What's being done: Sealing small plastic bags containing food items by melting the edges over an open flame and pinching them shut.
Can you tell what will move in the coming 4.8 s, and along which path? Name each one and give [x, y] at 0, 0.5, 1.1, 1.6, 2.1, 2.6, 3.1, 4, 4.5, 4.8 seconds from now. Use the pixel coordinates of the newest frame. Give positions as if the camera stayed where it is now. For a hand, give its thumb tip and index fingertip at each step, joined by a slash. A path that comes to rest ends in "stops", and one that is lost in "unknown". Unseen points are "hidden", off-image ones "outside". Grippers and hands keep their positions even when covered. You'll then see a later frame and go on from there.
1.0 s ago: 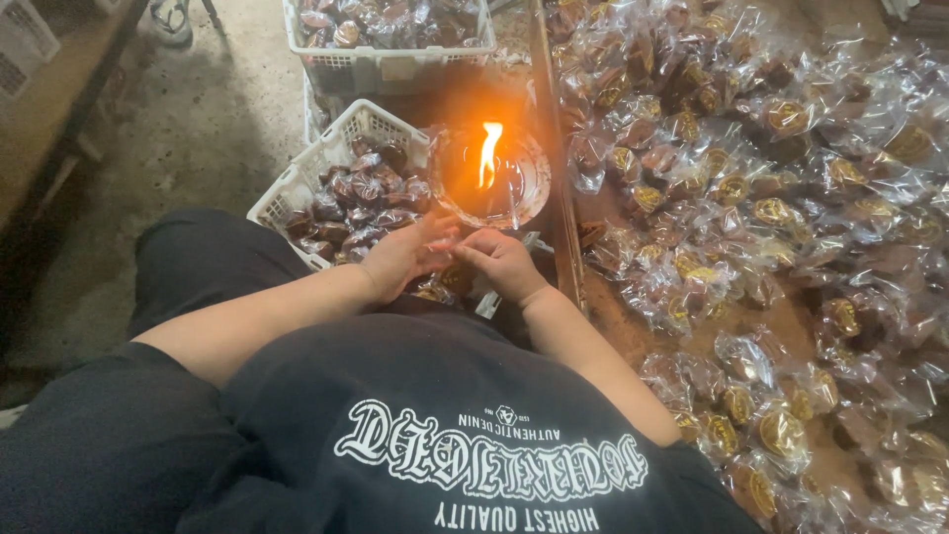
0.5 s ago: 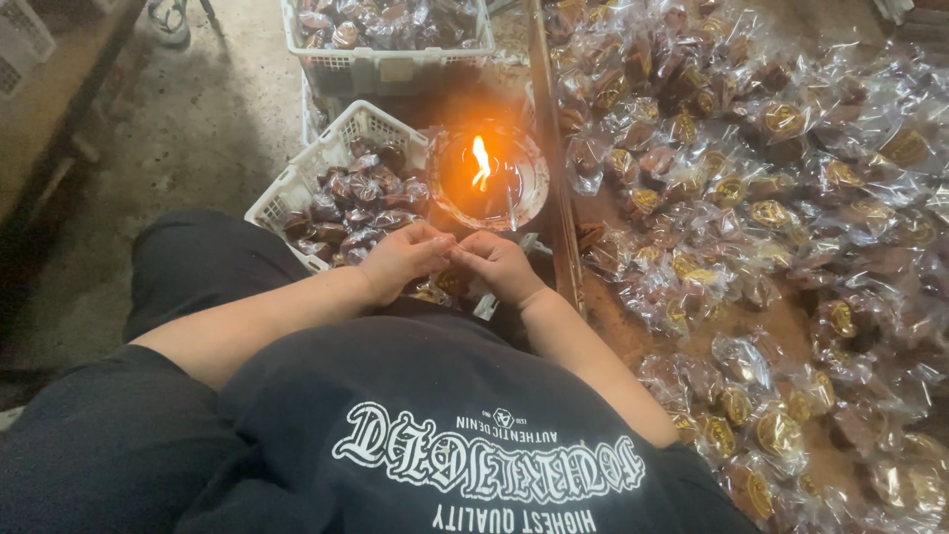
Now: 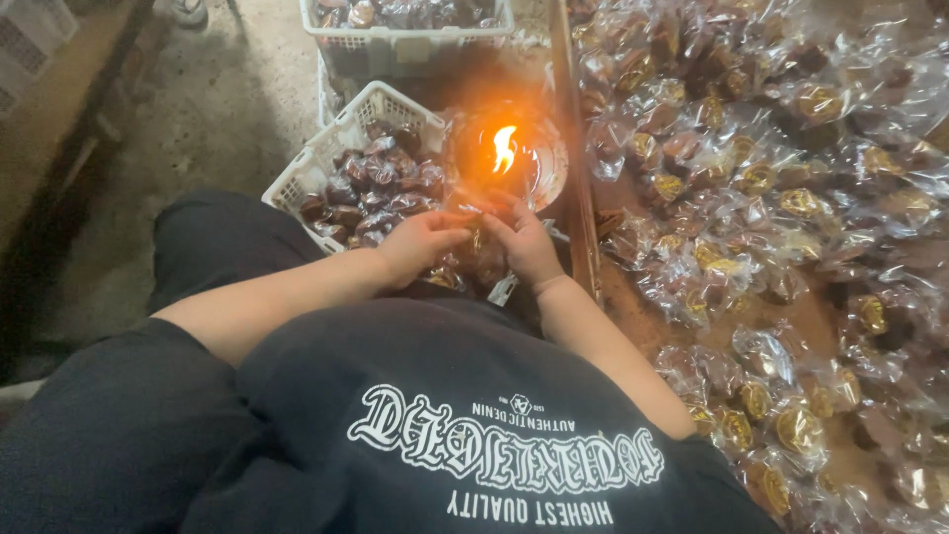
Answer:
clear plastic bag with brown round food: [477, 249] [488, 232] [482, 256] [480, 258] hidden hidden hidden hidden hidden hidden
clear plastic bag with brown round food: [633, 237] [633, 237] [633, 237] [625, 231] [517, 223] [467, 264] [470, 252] [480, 245] [481, 249] [470, 250]
left hand: [469, 234]/[466, 221] [473, 224]/[469, 197] [476, 249]/[483, 237] [447, 239]/[426, 201] [473, 236]/[465, 198] [467, 235]/[467, 232] [477, 220]/[473, 217] [470, 240]/[467, 223] [458, 254]/[440, 208] [444, 236]/[429, 216]
right hand: [484, 220]/[488, 195] [503, 217]/[509, 191] [477, 229]/[483, 217] [610, 248]/[626, 220] [576, 191]/[535, 199] [476, 231]/[484, 214] [476, 224]/[477, 220] [498, 222]/[489, 218] [505, 211]/[517, 204] [531, 203]/[546, 186]

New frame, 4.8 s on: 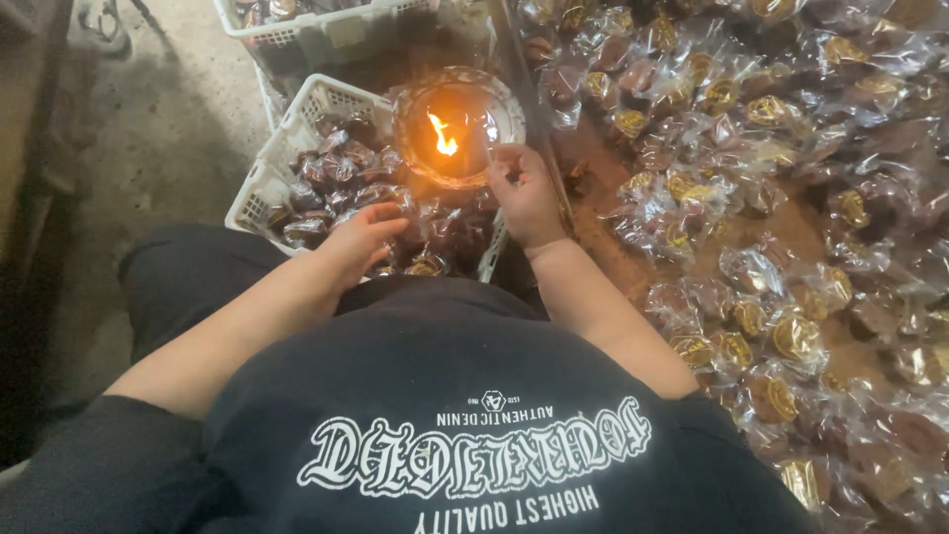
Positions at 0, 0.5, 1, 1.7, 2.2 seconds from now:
clear bag of brown food with gold label: [771, 153] [757, 154] [677, 189] hidden hidden
left hand: [409, 224]/[392, 206] [320, 258]/[321, 243] [337, 267]/[337, 252] [333, 273]/[336, 259] [334, 275]/[340, 261]
right hand: [489, 172]/[499, 151] [721, 150]/[775, 152] [644, 197]/[683, 177] [644, 183]/[669, 172] [727, 176]/[720, 190]

